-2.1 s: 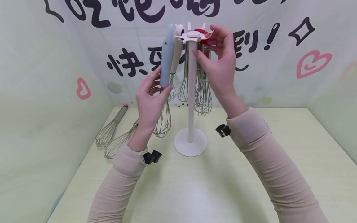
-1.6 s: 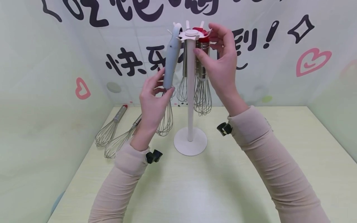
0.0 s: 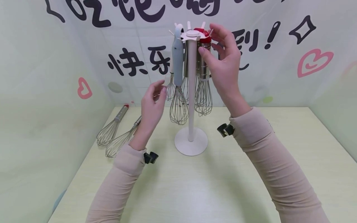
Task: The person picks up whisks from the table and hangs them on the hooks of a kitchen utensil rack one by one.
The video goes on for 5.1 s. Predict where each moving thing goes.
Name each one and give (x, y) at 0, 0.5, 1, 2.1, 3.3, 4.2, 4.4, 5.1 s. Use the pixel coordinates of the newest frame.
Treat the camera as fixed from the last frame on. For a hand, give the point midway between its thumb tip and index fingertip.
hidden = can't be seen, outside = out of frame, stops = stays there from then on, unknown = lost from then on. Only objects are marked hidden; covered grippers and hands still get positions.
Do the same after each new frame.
wooden-handled whisk: (139, 131) (139, 131) (139, 131) (138, 130) (136, 126) (138, 124) (138, 122) (138, 118)
left hand: (160, 85) (140, 97) (136, 115) (136, 128) (134, 120) (137, 113) (137, 112) (138, 106)
right hand: (200, 37) (199, 38) (199, 39) (197, 36) (190, 37) (180, 37) (182, 36) (199, 37)

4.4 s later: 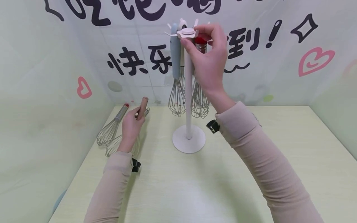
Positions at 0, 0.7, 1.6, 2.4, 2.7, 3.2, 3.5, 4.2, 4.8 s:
wooden-handled whisk: (138, 122) (139, 117) (144, 108) (150, 102) (151, 99) (151, 93) (153, 89) (159, 82) (162, 77)
left hand: (137, 111) (138, 105) (142, 93) (146, 87) (147, 86) (145, 80) (146, 78) (153, 71) (156, 64)
right hand: (183, 35) (201, 35) (197, 38) stops

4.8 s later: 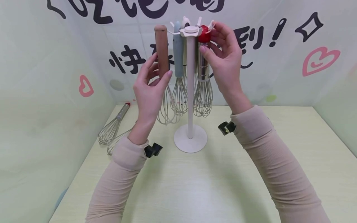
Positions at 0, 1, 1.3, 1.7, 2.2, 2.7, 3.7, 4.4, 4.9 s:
wooden-handled whisk: (165, 76) (169, 75) (173, 74) (176, 74) stops
left hand: (159, 62) (164, 61) (168, 62) (171, 63) (171, 65) (161, 77) (140, 105) (134, 113) (132, 118)

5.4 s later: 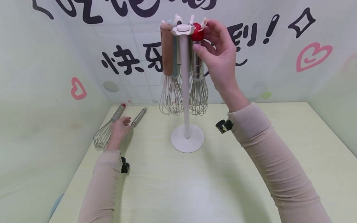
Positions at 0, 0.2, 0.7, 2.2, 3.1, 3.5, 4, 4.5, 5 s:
steel whisk with hanging loop: (130, 128) (130, 128) (131, 128) (130, 127) (129, 117) (130, 112) (129, 105) (124, 96) (124, 89)
left hand: (126, 122) (127, 123) (128, 125) (128, 120) (128, 108) (130, 103) (132, 96) (130, 87) (133, 84)
right hand: (195, 34) (195, 34) (195, 34) (193, 32) (191, 29) (191, 30) (191, 29) (190, 29) (185, 29)

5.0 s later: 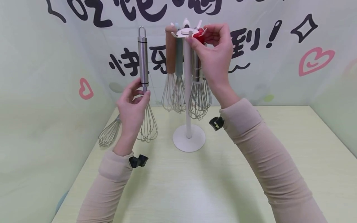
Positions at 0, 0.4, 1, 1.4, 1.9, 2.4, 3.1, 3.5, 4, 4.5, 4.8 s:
steel whisk with hanging loop: (145, 86) (152, 86) (160, 86) (162, 86) (163, 85) (167, 86) (173, 84) (178, 83) stops
left hand: (140, 85) (148, 86) (156, 86) (158, 85) (159, 84) (161, 85) (168, 87) (173, 92) (173, 93) (155, 93) (148, 95)
right hand: (191, 34) (190, 34) (201, 28) (200, 28) (199, 29) stops

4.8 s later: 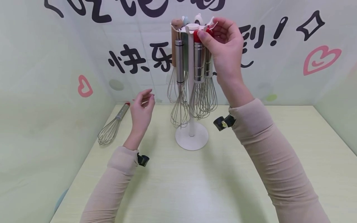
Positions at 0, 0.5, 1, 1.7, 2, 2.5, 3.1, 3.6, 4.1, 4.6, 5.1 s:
steel whisk with red cap: (115, 121) (115, 121) (115, 121) (115, 121) (115, 121) (116, 121) (115, 122) (119, 124) (121, 125) (122, 123) (123, 115)
left hand: (148, 94) (139, 97) (126, 104) (113, 113) (109, 116) (108, 119) (111, 121) (113, 124) (117, 126) (117, 125) (118, 116)

